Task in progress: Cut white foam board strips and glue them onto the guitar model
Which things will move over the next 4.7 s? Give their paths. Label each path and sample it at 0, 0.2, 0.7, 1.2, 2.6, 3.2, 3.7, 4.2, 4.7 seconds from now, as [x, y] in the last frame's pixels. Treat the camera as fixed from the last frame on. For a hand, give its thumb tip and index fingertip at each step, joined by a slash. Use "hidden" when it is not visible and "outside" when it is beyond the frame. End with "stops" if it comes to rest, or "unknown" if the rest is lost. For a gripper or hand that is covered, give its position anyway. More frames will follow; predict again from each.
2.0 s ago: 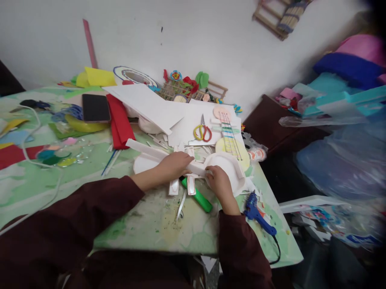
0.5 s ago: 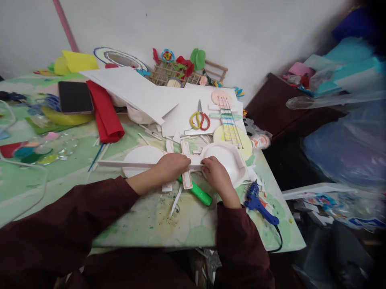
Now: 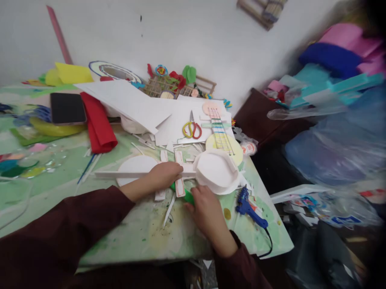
long white foam board strip: [144, 174] [143, 176] [143, 171] [142, 172] [136, 172] stops
green utility knife: [188, 196] [188, 196] [190, 191] [190, 192] [251, 183] [251, 184] [252, 178] [257, 185] [257, 185]
right hand: [188, 202]/[191, 196] [195, 206]/[192, 201] [198, 202]/[193, 198] [199, 202]/[193, 199] [253, 193]/[256, 195] [253, 194]/[255, 196] [257, 189]/[260, 188] [194, 172]/[192, 167] [186, 172]/[185, 170]

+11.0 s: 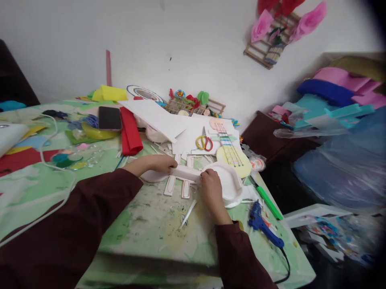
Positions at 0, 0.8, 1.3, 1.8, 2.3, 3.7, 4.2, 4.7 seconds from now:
long white foam board strip: [175, 170] [194, 134] [187, 132] hidden hidden hidden hidden hidden
white foam guitar base with rim: [201, 177] [201, 177] [198, 178] [212, 145] [183, 144] [174, 147] [173, 144] [179, 164]
yellow and pink guitar top with strings: [228, 147] [228, 147] [228, 147] [228, 147] [228, 147] [222, 146] [236, 134] [280, 136]
left hand: [168, 171]/[170, 173] [192, 136]/[190, 137] [188, 134]/[192, 127] [193, 177]/[195, 172] [184, 158]/[182, 153] [165, 149]/[167, 147] [160, 148]/[165, 146] [165, 154]/[171, 148]
right hand: [205, 180]/[201, 179] [233, 173]/[228, 181] [238, 184]/[240, 185] [245, 178]/[244, 175] [210, 175]/[210, 171] [235, 164]/[242, 166] [263, 142]/[262, 143] outside

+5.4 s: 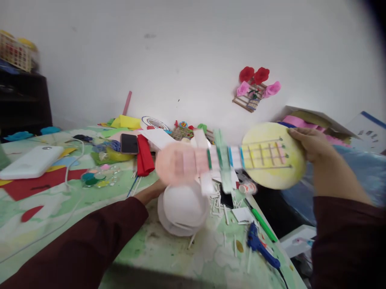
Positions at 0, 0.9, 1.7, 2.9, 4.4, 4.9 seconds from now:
white foam guitar base with rim: [184, 195] [179, 202] [170, 203] [165, 196] [175, 159] [180, 141]
yellow and pink guitar top with strings: [238, 157] [183, 157] [184, 166] [189, 165] [191, 172] [192, 170]
left hand: [180, 178]/[182, 173] [170, 168]/[173, 168] [174, 169]/[174, 166] [172, 169]/[174, 163] [177, 179]/[180, 167] [177, 177]/[178, 168]
right hand: [288, 133]/[284, 134] [205, 183]/[205, 182] [203, 188]/[203, 189] [203, 190]/[204, 188] [208, 185]/[204, 187] [207, 186]/[203, 186]

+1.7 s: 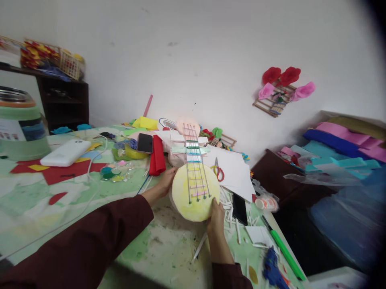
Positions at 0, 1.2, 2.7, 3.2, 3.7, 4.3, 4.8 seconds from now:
white foam guitar base with rim: [177, 208] [173, 200] [186, 163] [192, 144] [203, 110] [202, 128] [199, 124]
yellow and pink guitar top with strings: [195, 171] [198, 170] [199, 177] [200, 175] [211, 144] [208, 156] [207, 154]
left hand: [184, 173]/[185, 170] [182, 173]/[184, 166] [186, 183]/[190, 171] [186, 181]/[189, 172] [194, 152]/[191, 140] [188, 167]/[186, 153] [187, 166]/[187, 157]
right hand: [213, 198]/[213, 198] [213, 199]/[214, 197] [219, 195]/[214, 196] [217, 196]/[213, 195] [225, 171]/[224, 165] [214, 182]/[212, 174] [216, 179]/[221, 171]

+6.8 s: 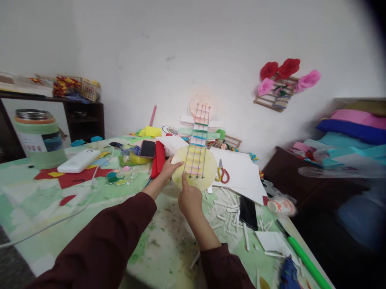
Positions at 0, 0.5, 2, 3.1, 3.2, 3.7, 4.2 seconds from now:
white foam guitar base with rim: [187, 120] [189, 120] [196, 127] [194, 138] [198, 128] [199, 126] [197, 138]
yellow and pink guitar top with strings: [197, 148] [199, 146] [201, 156] [201, 164] [204, 158] [204, 158] [202, 164]
left hand: [184, 162]/[180, 154] [185, 163]/[182, 154] [187, 167]/[184, 161] [189, 170]/[189, 167] [189, 167]/[187, 161] [190, 168]/[187, 162] [189, 173]/[188, 168]
right hand: [185, 194]/[185, 173] [186, 194]/[187, 174] [219, 177]/[213, 176] [221, 178]/[213, 182] [223, 178]/[216, 179] [223, 179]/[216, 180] [221, 181]/[213, 185]

